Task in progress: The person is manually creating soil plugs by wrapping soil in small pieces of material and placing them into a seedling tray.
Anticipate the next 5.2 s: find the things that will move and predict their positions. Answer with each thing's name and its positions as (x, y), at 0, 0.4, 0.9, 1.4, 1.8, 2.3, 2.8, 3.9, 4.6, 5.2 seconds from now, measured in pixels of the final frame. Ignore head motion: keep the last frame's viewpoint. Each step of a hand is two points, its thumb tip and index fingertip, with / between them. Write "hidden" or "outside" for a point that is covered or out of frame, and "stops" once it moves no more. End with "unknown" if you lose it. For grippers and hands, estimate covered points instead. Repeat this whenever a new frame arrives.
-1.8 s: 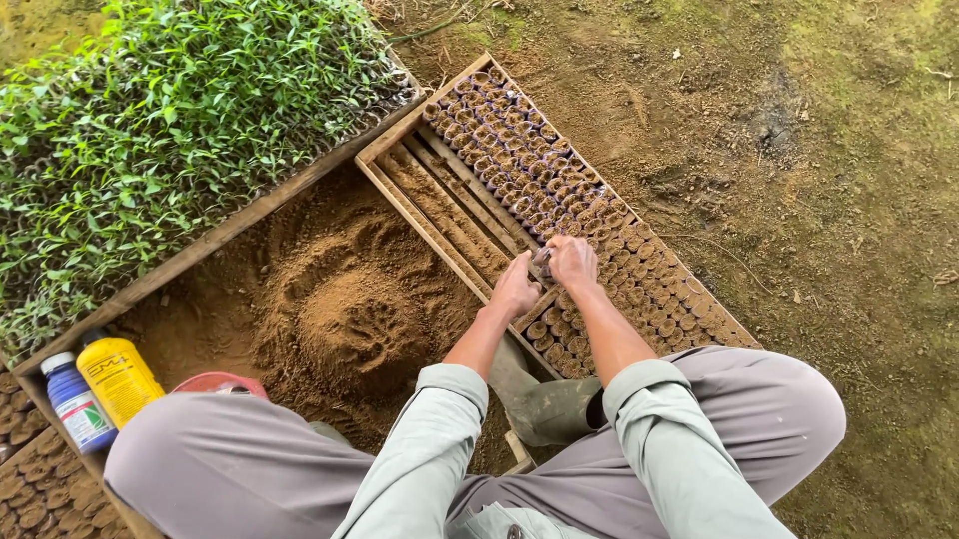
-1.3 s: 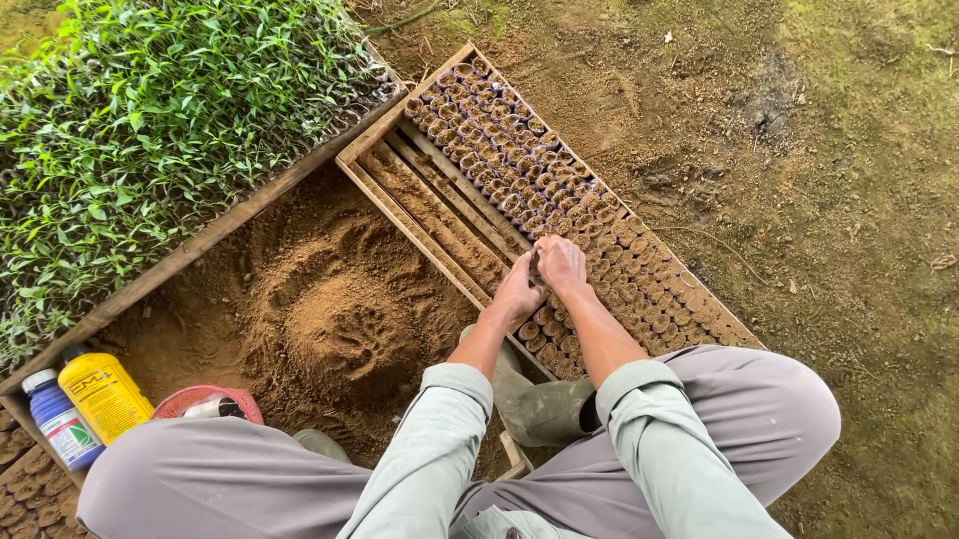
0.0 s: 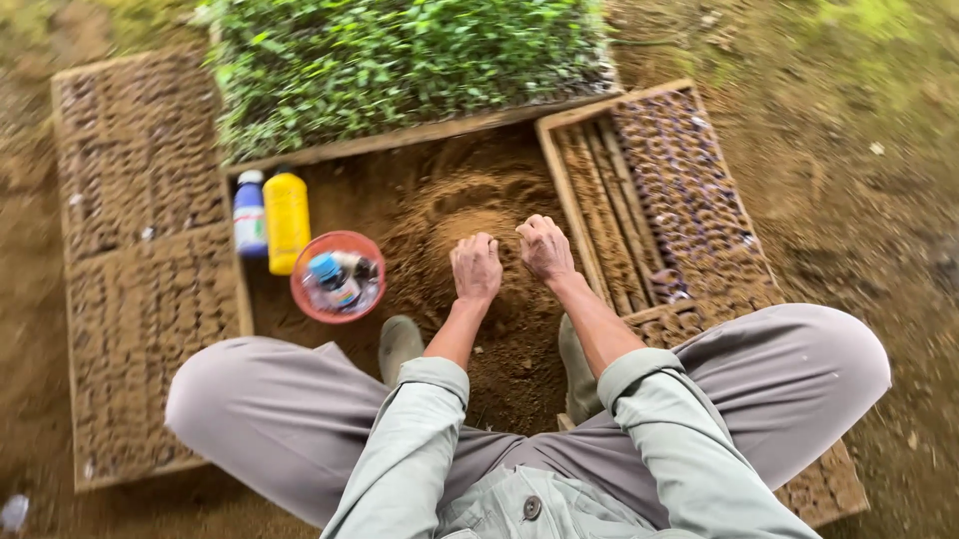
small clear plastic sleeve: hidden hidden hidden hidden (358, 309) (379, 267) (446, 244) (504, 226) (489, 240) (489, 242)
left hand: (495, 241)/(493, 242) (437, 270)/(442, 279) (381, 318)/(381, 324) (365, 349)/(349, 350) (354, 352)/(343, 352) (367, 278)/(381, 279) (440, 243)/(444, 247) (483, 218)/(491, 228) (483, 241)/(465, 214) (483, 237)/(463, 199)
right hand: (525, 239)/(518, 235) (454, 249)/(473, 256) (393, 280)/(395, 276) (366, 318)/(372, 312) (364, 314)/(367, 315) (386, 262)/(382, 265) (455, 245)/(457, 244) (515, 219)/(515, 218) (499, 218)/(497, 222) (494, 242)/(497, 244)

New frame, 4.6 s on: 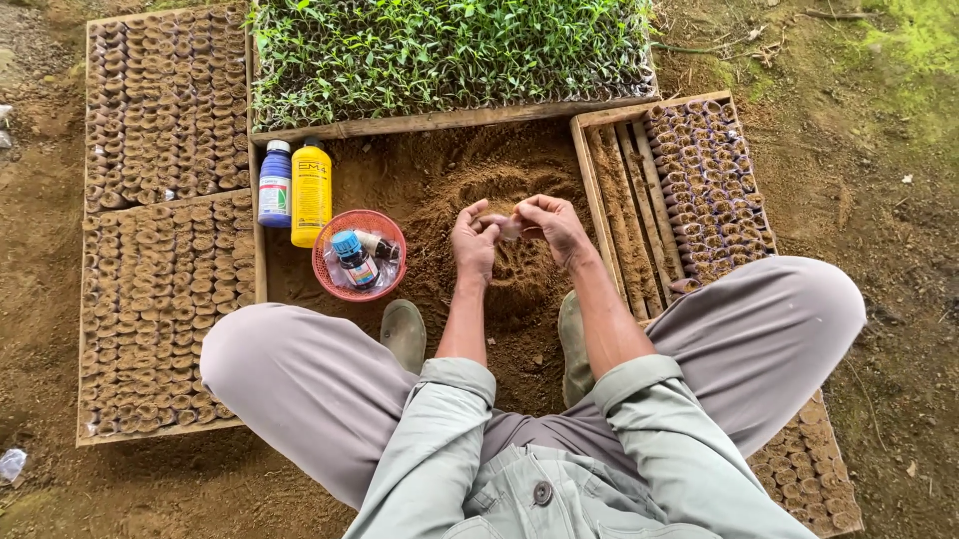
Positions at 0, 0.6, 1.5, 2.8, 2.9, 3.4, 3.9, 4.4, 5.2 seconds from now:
small clear plastic sleeve: (505, 226) (505, 228) (500, 219) (487, 224) (493, 224) (482, 222) (486, 220) (493, 220) (493, 223)
left hand: (498, 227)/(483, 198) (499, 222)/(483, 182) (493, 220)/(477, 200) (477, 213)/(483, 220) (479, 213)/(486, 219) (476, 210)/(481, 220) (474, 210)/(481, 216) (482, 211)/(484, 214) (483, 211)/(488, 215)
right hand: (518, 204)/(515, 208) (511, 228)/(513, 230) (507, 213)/(507, 209) (519, 234)/(522, 232) (508, 255)/(512, 236) (513, 256)/(511, 248) (500, 211)/(500, 200) (499, 215)/(501, 205) (504, 219)/(502, 210)

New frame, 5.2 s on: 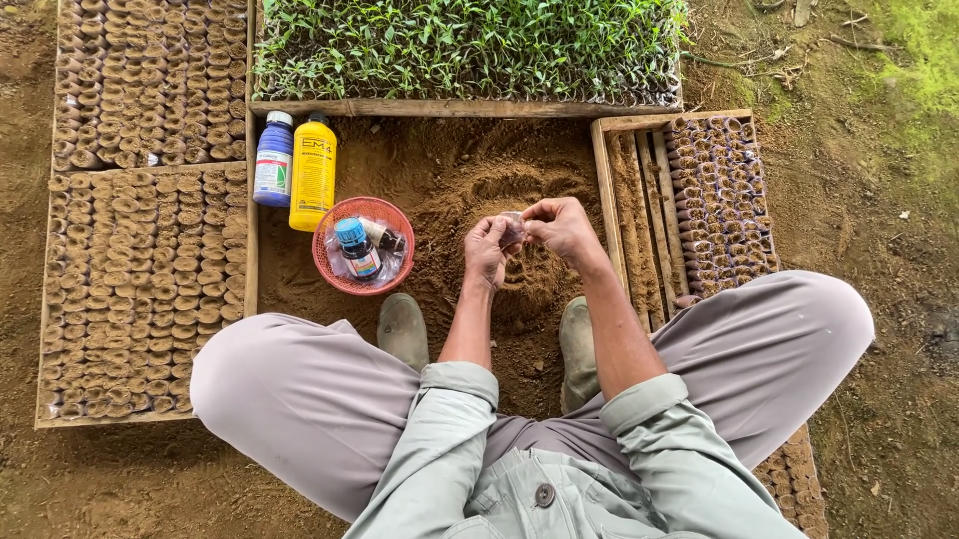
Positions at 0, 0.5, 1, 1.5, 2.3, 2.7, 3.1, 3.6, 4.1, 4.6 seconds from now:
right hand: (526, 227)/(523, 217) (531, 229)/(521, 220) (532, 228)/(522, 219) (529, 222)/(522, 211) (540, 225)/(519, 220) (533, 215)/(527, 207) (526, 221)/(525, 223) (527, 222)/(530, 227) (532, 210)/(537, 220) (512, 275)/(525, 247)

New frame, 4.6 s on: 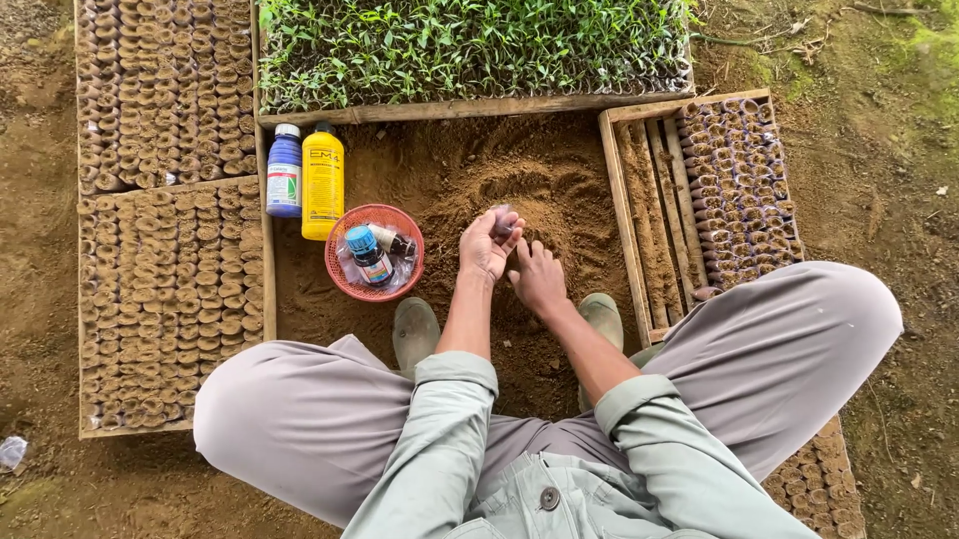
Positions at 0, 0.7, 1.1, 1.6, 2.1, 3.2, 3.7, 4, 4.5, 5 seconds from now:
right hand: (510, 272)/(522, 243) (528, 216)/(529, 209) (522, 219)/(517, 210) (534, 227)/(515, 221) (532, 227)/(512, 220) (512, 223)/(517, 229) (503, 231)/(505, 224) (501, 237)/(500, 232) (525, 242)/(526, 234) (520, 265)/(513, 263)

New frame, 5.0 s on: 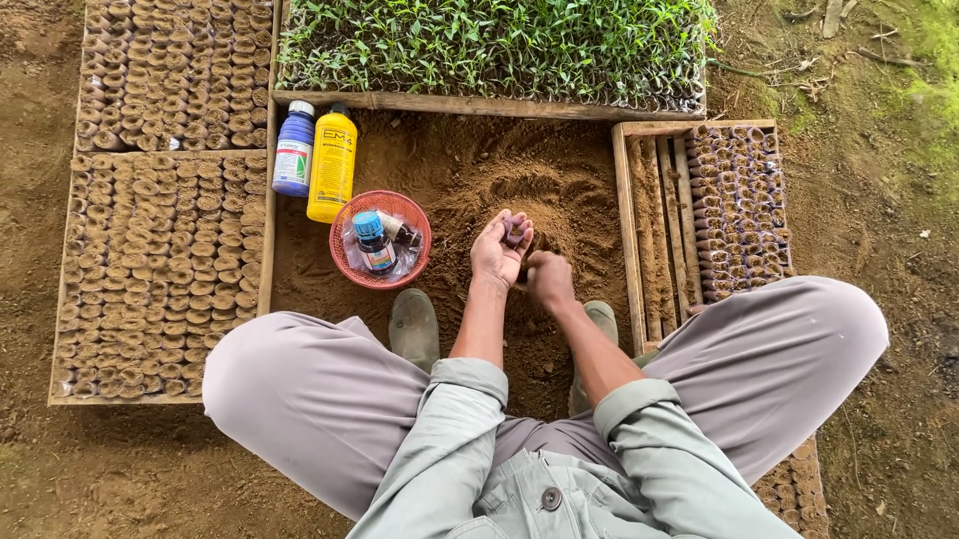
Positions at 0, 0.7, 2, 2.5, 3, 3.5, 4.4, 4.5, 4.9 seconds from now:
small clear plastic sleeve: (514, 229) (515, 230) (517, 236) (522, 235) (525, 232) (531, 222) (528, 233) (528, 234) (532, 221)
left hand: (495, 221)/(505, 209) (498, 217)/(507, 208) (502, 218)/(507, 213) (507, 217)/(514, 212) (509, 216)/(516, 209) (518, 217)/(517, 210) (515, 216)/(526, 231) (518, 215)/(527, 231) (519, 213)/(526, 221)
right hand: (530, 271)/(523, 269) (533, 226)/(528, 216) (532, 230)/(533, 234) (526, 238)/(533, 239) (534, 234)/(531, 236) (539, 226)/(541, 226) (538, 224)/(536, 225) (536, 224)/(536, 225) (538, 231)/(541, 234)

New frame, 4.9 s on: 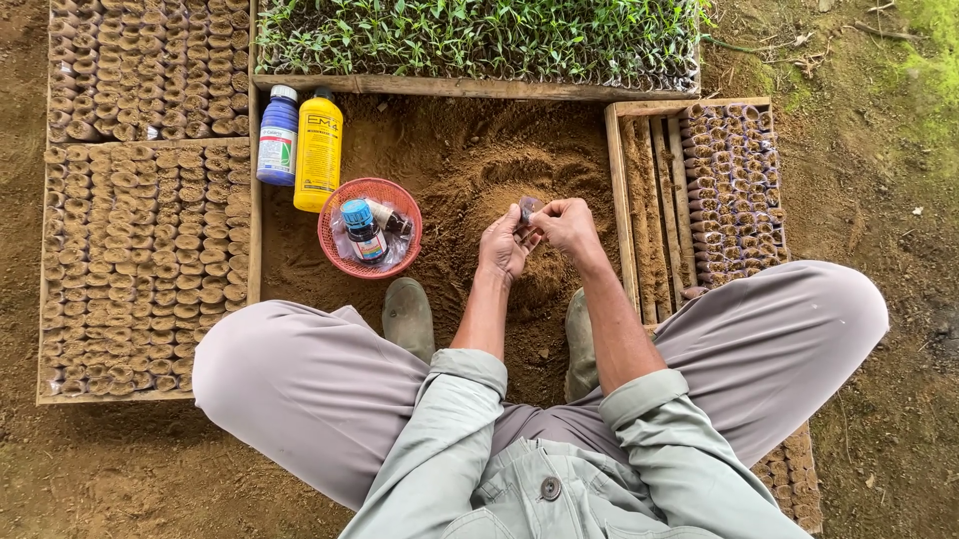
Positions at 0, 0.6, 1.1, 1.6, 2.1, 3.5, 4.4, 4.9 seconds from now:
small clear plastic sleeve: (527, 211) (527, 221) (527, 221) (522, 218) (526, 214) (511, 202) (537, 181) (538, 181)
left hand: (514, 203)/(520, 211) (512, 213)/(516, 199) (510, 213)/(510, 200) (508, 209)/(508, 197) (512, 209)/(509, 195) (494, 198)/(508, 193) (518, 176)/(532, 170) (520, 173)/(532, 171)
right hand: (533, 221)/(537, 224) (540, 221)/(544, 228) (544, 210)/(545, 213) (546, 213)/(533, 201) (543, 208)/(528, 198) (525, 253)/(526, 249) (554, 174)/(550, 163) (542, 173)/(532, 172)

